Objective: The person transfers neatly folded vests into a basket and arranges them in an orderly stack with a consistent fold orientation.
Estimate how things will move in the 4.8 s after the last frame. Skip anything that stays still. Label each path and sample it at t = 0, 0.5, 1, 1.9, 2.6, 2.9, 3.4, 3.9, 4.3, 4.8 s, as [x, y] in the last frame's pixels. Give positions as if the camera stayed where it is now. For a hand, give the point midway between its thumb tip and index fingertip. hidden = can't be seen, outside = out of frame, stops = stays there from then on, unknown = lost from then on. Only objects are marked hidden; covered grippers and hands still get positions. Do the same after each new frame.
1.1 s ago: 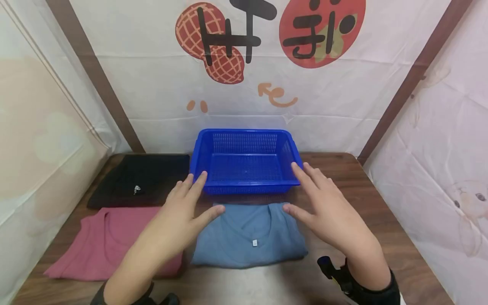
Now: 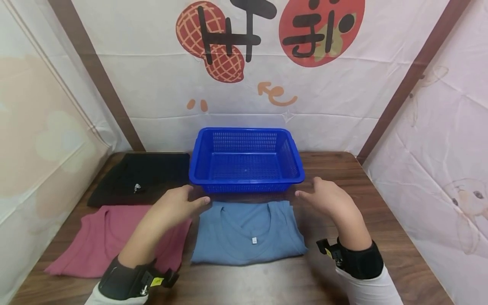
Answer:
left hand: [194, 194] [193, 205] [196, 211] [200, 215] [206, 219] [206, 219] [209, 216] [209, 211] [208, 208] [206, 206]
right hand: [295, 186] [289, 200] [283, 208] [278, 215] [276, 219] [275, 219] [274, 219] [272, 209] [274, 205] [279, 202]

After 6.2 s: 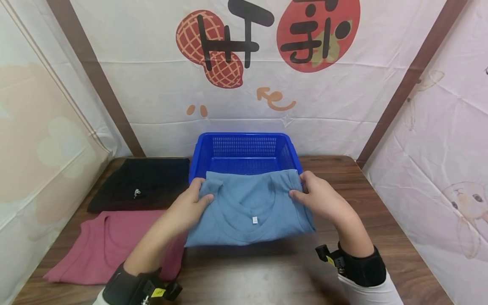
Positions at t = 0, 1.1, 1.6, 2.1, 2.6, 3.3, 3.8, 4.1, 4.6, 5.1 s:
folded blue vest: [249, 209] [248, 196] [246, 193] [247, 188] [247, 180] [247, 170] [246, 165] [245, 161] [245, 158] [244, 154]
left hand: [201, 189] [197, 180] [195, 177] [197, 172] [197, 165] [198, 155] [198, 150] [198, 148] [199, 143] [200, 140]
right hand: [285, 188] [281, 173] [279, 170] [279, 167] [278, 161] [277, 154] [275, 151] [274, 149] [273, 146] [272, 143]

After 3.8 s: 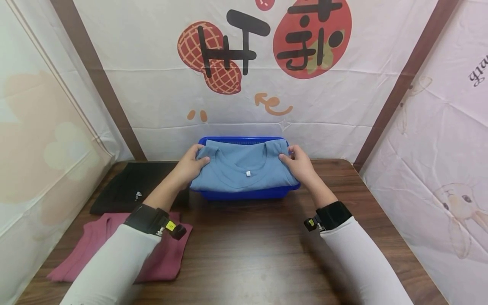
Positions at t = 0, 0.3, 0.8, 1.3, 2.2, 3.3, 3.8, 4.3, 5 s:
folded blue vest: [244, 167] [243, 164] [243, 160] [243, 157] [242, 159] [242, 162] [242, 164] stops
left hand: [198, 153] [198, 151] [199, 146] [200, 143] [202, 144] [204, 145] [204, 147] stops

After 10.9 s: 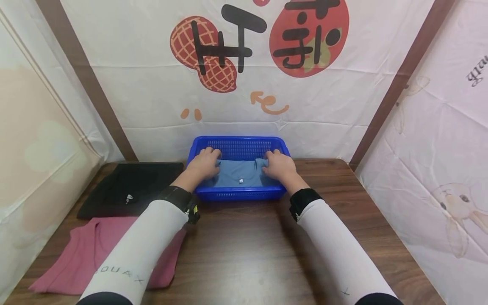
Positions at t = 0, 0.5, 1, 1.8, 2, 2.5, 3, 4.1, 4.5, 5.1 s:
folded pink vest: [111, 253] [111, 253] [111, 253] [111, 253] [111, 253] [111, 253] [111, 253] [116, 253] [121, 253] [137, 254]
left hand: [210, 161] [213, 159] [211, 167] [189, 174] [173, 185] [134, 213] unknown
right hand: [255, 162] [252, 159] [239, 163] [205, 186] [192, 198] [164, 231] [151, 257] [151, 264] [156, 264] [166, 267]

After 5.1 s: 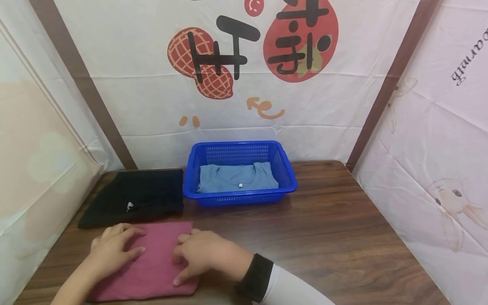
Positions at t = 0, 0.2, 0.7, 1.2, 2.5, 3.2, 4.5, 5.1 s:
folded pink vest: [138, 260] [142, 259] [160, 257] [176, 252] [223, 243] [250, 236] [243, 235] [243, 235]
left hand: [137, 240] [140, 239] [152, 236] [164, 233] [203, 226] [227, 220] [192, 217] [193, 230]
right hand: [167, 272] [171, 270] [187, 264] [202, 258] [246, 245] [266, 230] [274, 216] [270, 224]

